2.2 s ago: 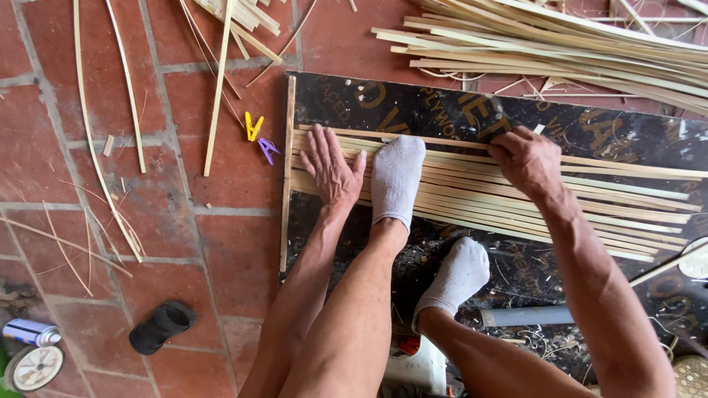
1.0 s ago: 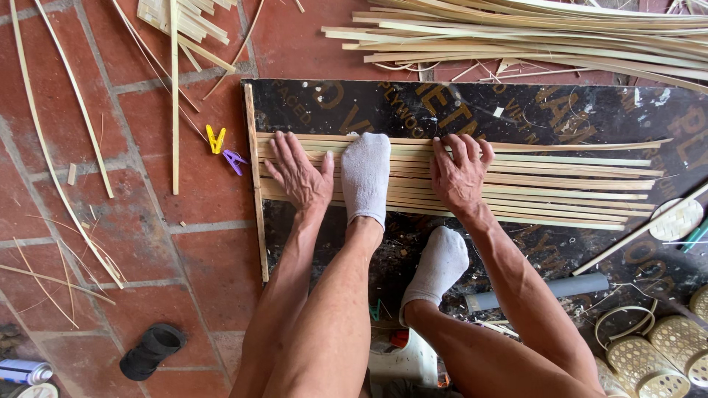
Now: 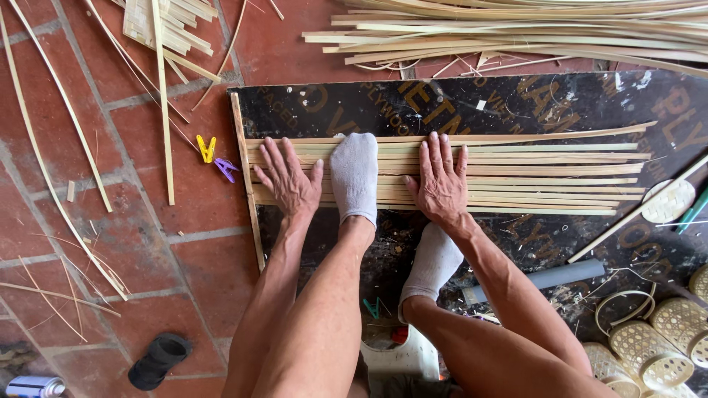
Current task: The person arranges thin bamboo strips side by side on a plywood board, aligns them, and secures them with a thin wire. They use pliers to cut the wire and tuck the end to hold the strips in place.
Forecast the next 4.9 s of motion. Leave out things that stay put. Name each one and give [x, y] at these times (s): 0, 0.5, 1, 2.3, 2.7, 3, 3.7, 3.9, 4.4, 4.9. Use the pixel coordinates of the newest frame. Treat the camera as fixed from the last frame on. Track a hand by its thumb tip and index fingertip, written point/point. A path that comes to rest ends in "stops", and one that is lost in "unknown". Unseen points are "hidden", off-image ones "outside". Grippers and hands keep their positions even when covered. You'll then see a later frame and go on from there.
long pale bamboo strip: hidden hidden hidden [536, 22] outside [473, 30] [433, 117] [430, 120] [439, 129] [447, 130]
right hand: [406, 177]/[427, 143] [409, 177]/[427, 142] [499, 158]/[534, 127] [588, 37]/[591, 33] [593, 22]/[596, 24] [608, 10]/[603, 8] [462, 113]/[460, 112] [452, 119]/[451, 115] [438, 135]/[439, 128] [416, 159]/[427, 132]

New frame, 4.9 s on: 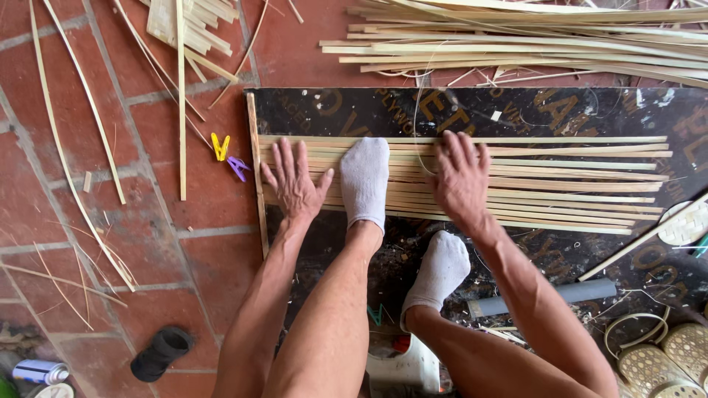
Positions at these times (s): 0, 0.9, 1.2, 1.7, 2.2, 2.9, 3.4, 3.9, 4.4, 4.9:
long cream bamboo strip: [181, 88] [181, 88] [181, 88] [181, 88] [181, 88] [181, 88] outside [475, 22] [496, 83] [452, 122]
short bamboo measuring stick: [653, 232] [653, 232] [653, 232] [653, 232] outside [662, 230] stops
left hand: [331, 172]/[299, 141] [329, 172]/[297, 139] [332, 170]/[298, 137] [331, 174]/[297, 141] [316, 175]/[288, 149] [230, 136]/[202, 124] [220, 135]/[221, 132] [330, 128]/[324, 130] [325, 108]/[317, 105] [341, 149]/[313, 122]
right hand: [428, 167]/[441, 140] [407, 186]/[433, 142] [409, 184]/[437, 141] [411, 183]/[432, 143] [621, 244]/[624, 241] [583, 100]/[588, 88] [508, 116]/[513, 108] [488, 85]/[492, 66] [509, 83]/[516, 83] [468, 120]/[478, 117]

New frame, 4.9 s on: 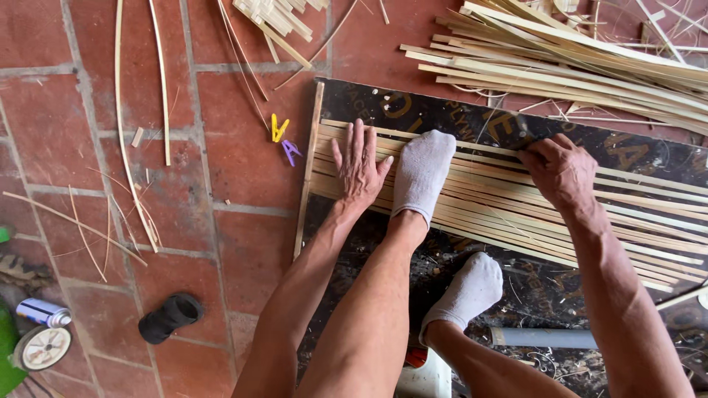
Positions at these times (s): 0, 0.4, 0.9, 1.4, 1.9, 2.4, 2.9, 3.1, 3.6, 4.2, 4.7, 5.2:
long cream bamboo strip: [509, 153] [516, 154] [524, 168] [528, 170] [528, 166] [529, 172] [529, 172] [528, 173] [528, 182] stops
short bamboo measuring stick: [686, 295] [686, 295] [686, 295] [686, 295] [686, 295] [686, 295] [686, 295] [686, 295] [686, 295] [686, 295] [686, 295] outside
left hand: [390, 157]/[369, 126] [387, 157]/[359, 128] [381, 162]/[351, 133] [378, 161]/[351, 132] [378, 162]/[351, 134] [377, 163]/[359, 133] [377, 163]/[356, 134] [376, 162]/[354, 135] [369, 167]/[348, 136] [371, 170]/[348, 139] [343, 155]/[335, 138] [411, 175]/[416, 161]
right hand: [523, 154]/[533, 152] [508, 154]/[517, 151] [499, 163]/[509, 161] [495, 165]/[510, 160] [501, 160]/[510, 157] [501, 164]/[510, 163] [501, 165]/[510, 165] [500, 174]/[509, 164] [480, 210]/[513, 187] [492, 204]/[532, 182] [528, 231]/[547, 217] [633, 333]/[639, 344]

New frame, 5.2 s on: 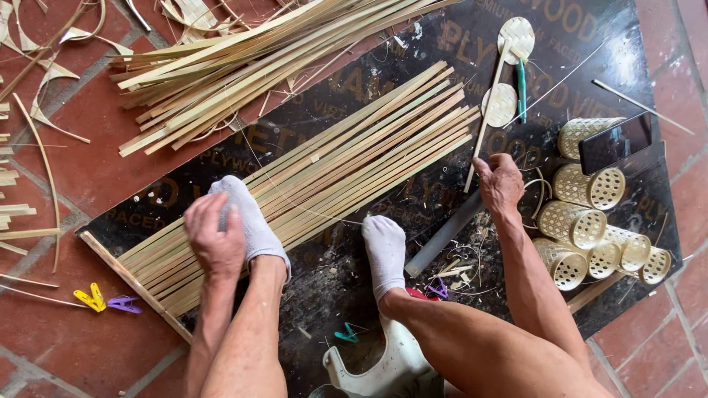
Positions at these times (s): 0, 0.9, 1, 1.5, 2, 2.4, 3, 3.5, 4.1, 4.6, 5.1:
short bamboo measuring stick: [487, 115] [267, 209] [264, 205] [254, 200] [252, 196] [261, 200] stops
left hand: [233, 206]/[225, 193] [251, 178]/[213, 158] [254, 180]/[216, 161] [252, 175]/[228, 162] [250, 173]/[229, 157] [256, 181]/[248, 167] [269, 202]/[244, 169] [275, 218]/[245, 168] [278, 221]/[245, 170] stops
right hand: [478, 161]/[490, 163] [314, 251]/[303, 247] [315, 249]/[304, 245] [309, 259]/[308, 259] [310, 255]/[319, 250] [310, 252]/[319, 261] [308, 267]/[319, 261] [312, 263]/[322, 261] stops

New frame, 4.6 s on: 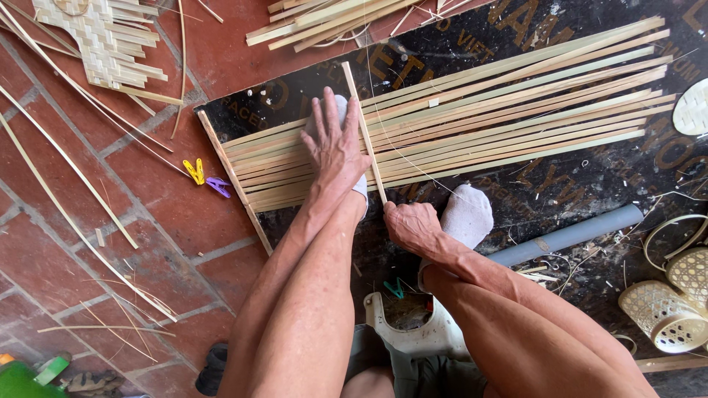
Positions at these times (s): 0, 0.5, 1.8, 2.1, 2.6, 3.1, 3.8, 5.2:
teal pen: hidden hidden hidden hidden hidden hidden outside [406, 175]
right hand: [390, 217]/[397, 215] [389, 216]/[395, 215] [384, 217]/[394, 216] [385, 216]/[396, 216] [386, 216]/[397, 216] [525, 165]/[524, 166] outside [398, 184]/[397, 181]

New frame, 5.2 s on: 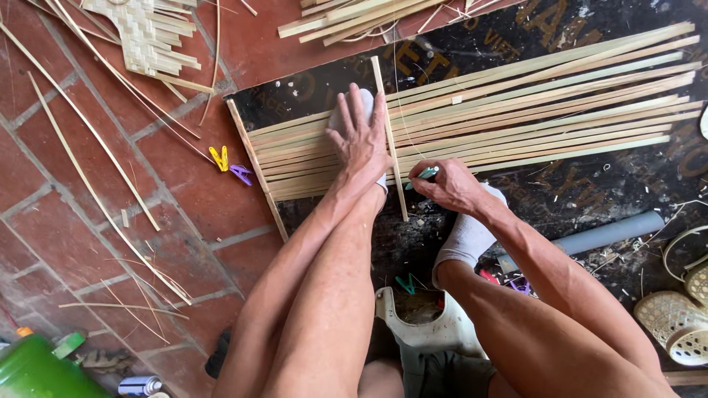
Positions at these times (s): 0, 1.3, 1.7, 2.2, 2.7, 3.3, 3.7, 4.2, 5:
short bamboo measuring stick: [391, 139] [392, 138] [392, 138] [394, 140] [393, 135] outside outside outside outside
teal pen: [424, 176] [438, 222] [428, 141] [415, 147] [522, 160] [674, 180] [662, 171] [607, 173] [607, 173]
left hand: [391, 162]/[380, 92] [393, 164]/[383, 94] [385, 146]/[384, 90] [390, 157]/[385, 97] [386, 139]/[379, 103] [370, 126]/[352, 85] [380, 138]/[373, 97] [364, 349]/[391, 331] [360, 282]/[388, 242]
right hand: [415, 184]/[413, 181] [429, 223]/[427, 214] [411, 147]/[410, 150] [413, 149]/[421, 144] [409, 195]/[404, 167] [650, 174]/[678, 153] [636, 168]/outside [495, 291]/[509, 283] [509, 317]/[522, 290]

